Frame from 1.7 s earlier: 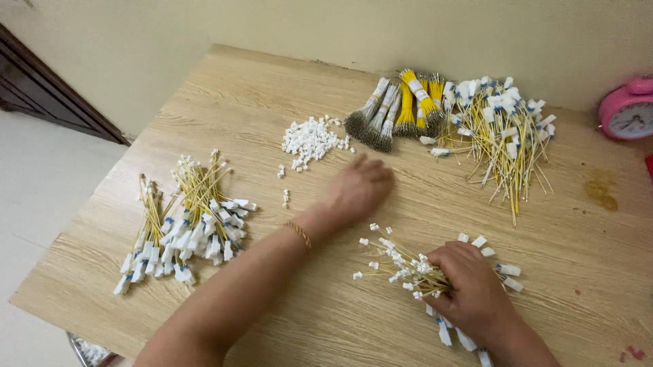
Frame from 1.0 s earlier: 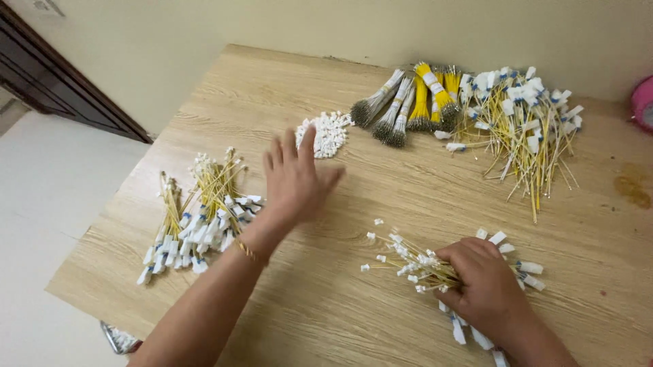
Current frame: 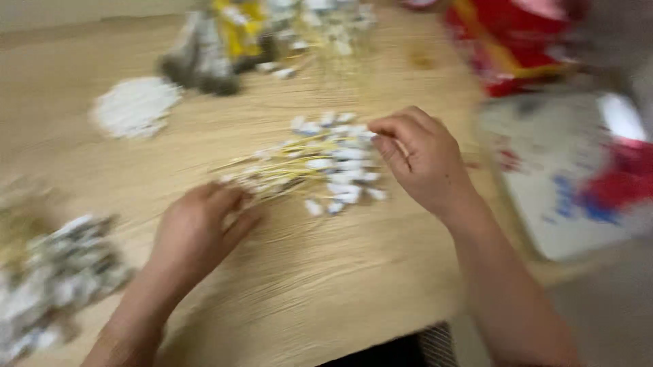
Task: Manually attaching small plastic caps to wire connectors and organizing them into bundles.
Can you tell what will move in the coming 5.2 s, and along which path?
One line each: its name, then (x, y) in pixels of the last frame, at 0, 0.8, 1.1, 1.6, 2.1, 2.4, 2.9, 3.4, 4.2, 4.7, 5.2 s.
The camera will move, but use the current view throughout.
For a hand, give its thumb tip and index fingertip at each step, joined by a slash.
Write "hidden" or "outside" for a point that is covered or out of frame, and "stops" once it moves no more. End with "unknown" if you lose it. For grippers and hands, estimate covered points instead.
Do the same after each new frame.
small red plastic bag: (620, 178) (620, 178) (620, 178) (620, 178) (620, 178) (620, 178) (620, 178) (617, 179) (615, 126) (622, 132) (455, 188)
metal tray: (566, 173) (566, 173) (566, 173) (563, 171) (564, 167) (548, 183) stops
left hand: (258, 215)/(243, 200) (251, 196)/(249, 188) (239, 190)/(238, 182) (240, 185)/(237, 180) (240, 187)/(238, 180) (240, 188)/(238, 186) (279, 192)/(275, 177) (485, 287)/(499, 268) (453, 272)/(465, 254) (458, 266)/(475, 245) (466, 197)/(465, 177)
right hand: (376, 141)/(371, 127) (432, 141)/(429, 129) (418, 143)/(418, 139) (515, 163)/(521, 149) (487, 114)/(484, 107) (475, 145)/(466, 139) (561, 179)/(556, 161) (612, 168)/outside (633, 129)/(641, 112) (647, 131)/(647, 117) (608, 170)/(547, 143)

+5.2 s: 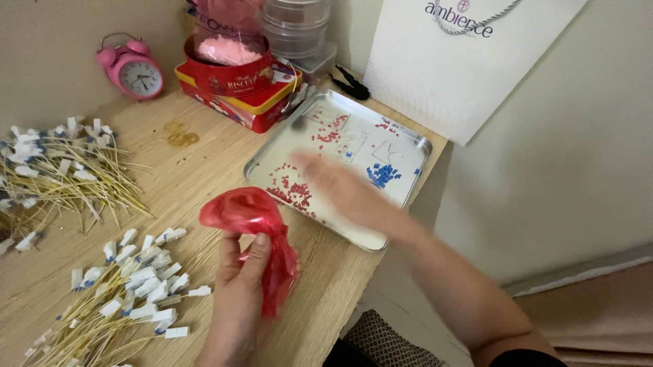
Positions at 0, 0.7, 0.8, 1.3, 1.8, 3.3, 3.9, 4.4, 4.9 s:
small red plastic bag: (257, 232) (283, 252) (282, 249) (283, 251) (285, 252) (363, 245) stops
pile of tiny blue plastic pieces: (382, 174) (360, 184) (362, 186) (360, 193) (360, 198) (351, 174) stops
left hand: (260, 240)/(258, 219) (284, 253)/(274, 230) (283, 252)/(273, 228) (283, 254)/(271, 228) (285, 255)/(275, 230) (348, 266)/(340, 223) (344, 266)/(340, 227) (346, 271)/(343, 228) (341, 272)/(337, 232)
right hand: (314, 167)/(293, 155) (376, 175)/(363, 170) (377, 183)/(365, 182) (381, 190)/(362, 189) (377, 189)/(362, 188) (367, 131)/(394, 132) (338, 124)/(374, 117) (302, 150)/(321, 134) (331, 121)/(365, 123)

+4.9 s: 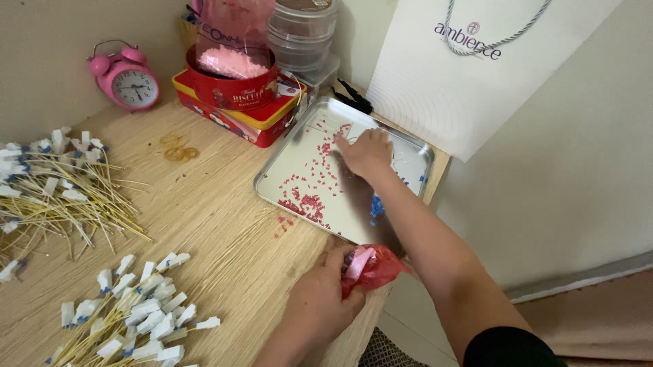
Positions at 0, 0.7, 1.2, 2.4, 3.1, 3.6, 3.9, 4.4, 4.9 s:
right hand: (335, 134)/(368, 136) (318, 146)/(334, 154) (306, 173)/(306, 169) (318, 178)/(304, 170) (352, 120)/(359, 121) (346, 122)/(349, 124) (348, 120)/(357, 123) (388, 134)/(395, 142) (302, 135)/(319, 112)

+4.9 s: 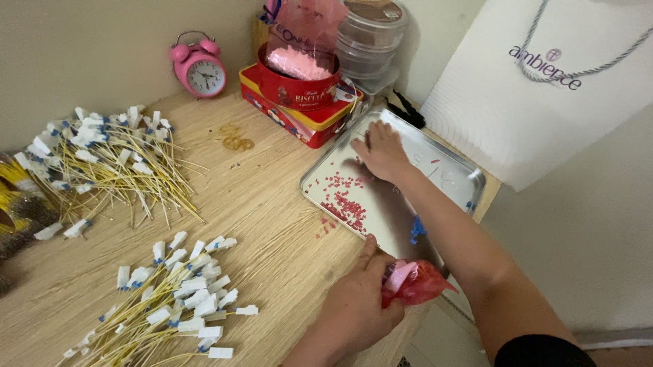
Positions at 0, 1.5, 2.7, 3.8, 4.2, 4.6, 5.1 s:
small red plastic bag: (415, 282) (413, 279) (413, 281) (404, 284) (401, 289) (410, 283) (408, 278)
pile of tiny red plastic pieces: (345, 206) (345, 208) (306, 220) (301, 225) stops
left hand: (394, 311)/(394, 269) (394, 306)/(390, 262) (395, 310)/(388, 265) (392, 316)/(388, 270) (395, 324)/(384, 277) (394, 311)/(384, 269) (393, 308)/(383, 263)
right hand: (352, 142)/(370, 122) (384, 235)/(360, 194) (305, 213)/(300, 210) (327, 205)/(315, 197) (319, 205)/(313, 201) (322, 195)/(315, 194) (345, 185)/(337, 175)

